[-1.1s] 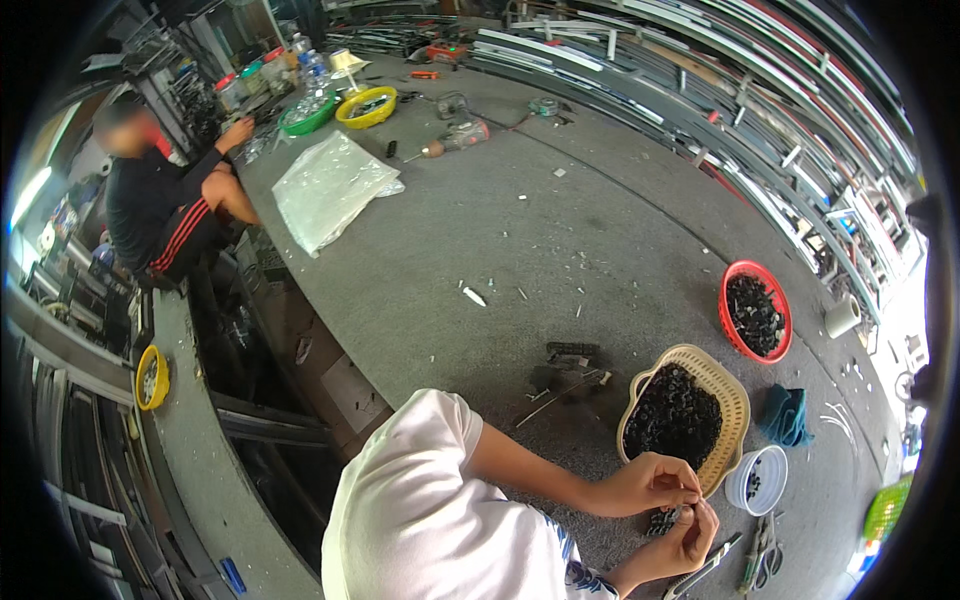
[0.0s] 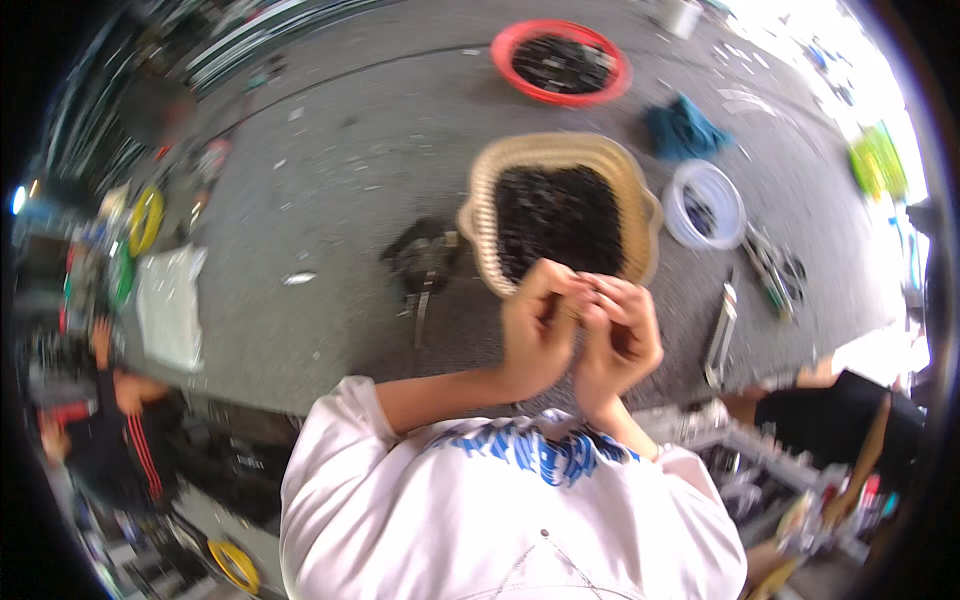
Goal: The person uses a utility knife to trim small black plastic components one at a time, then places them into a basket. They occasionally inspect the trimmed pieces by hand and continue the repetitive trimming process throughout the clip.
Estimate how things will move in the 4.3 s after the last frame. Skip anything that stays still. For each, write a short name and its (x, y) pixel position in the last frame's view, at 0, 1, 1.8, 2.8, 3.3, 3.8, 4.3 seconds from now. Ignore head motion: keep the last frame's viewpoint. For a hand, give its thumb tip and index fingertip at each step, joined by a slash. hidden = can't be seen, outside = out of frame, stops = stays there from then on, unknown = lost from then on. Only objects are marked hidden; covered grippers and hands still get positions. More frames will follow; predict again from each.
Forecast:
small black plastic component: (585, 291) (650, 335) hidden hidden hidden hidden hidden
small black plastic component: hidden hidden hidden hidden hidden (652, 303) (661, 335)
left hand: (589, 287)/(583, 291) (583, 237)/(585, 227) (576, 239)/(579, 227) (568, 242)/(573, 236) (587, 226)/(583, 219) (643, 293)/(643, 286) (661, 330)/(661, 333)
right hand: (587, 299)/(596, 304) (650, 342)/(657, 330) (651, 324)/(661, 320) (650, 321)/(660, 317) (650, 321)/(661, 317) (648, 337)/(652, 323) (656, 356)/(655, 346)

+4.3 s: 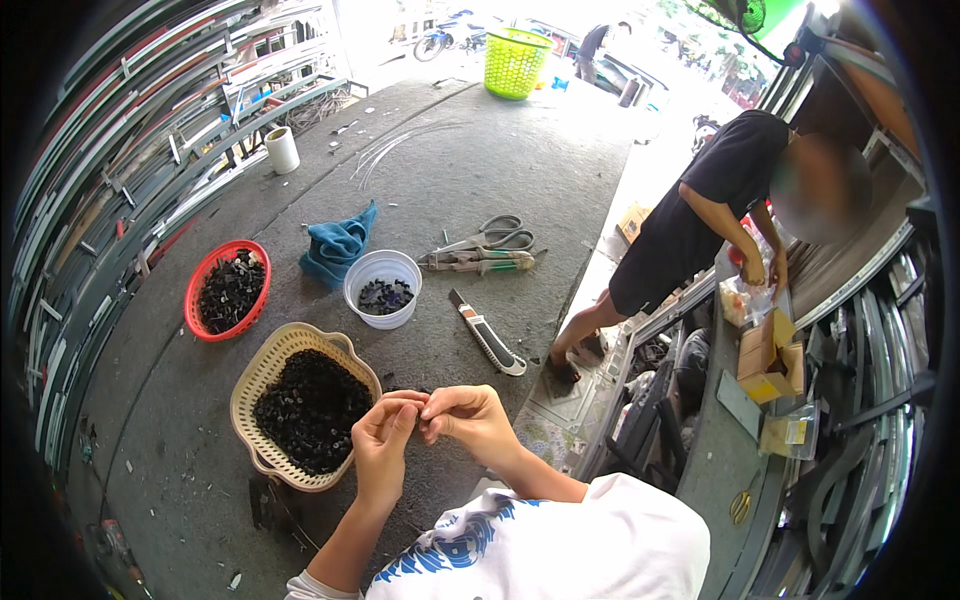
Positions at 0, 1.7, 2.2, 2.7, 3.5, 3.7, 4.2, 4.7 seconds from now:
small black plastic component: hidden hidden hidden hidden hidden hidden (381, 377) (391, 404)

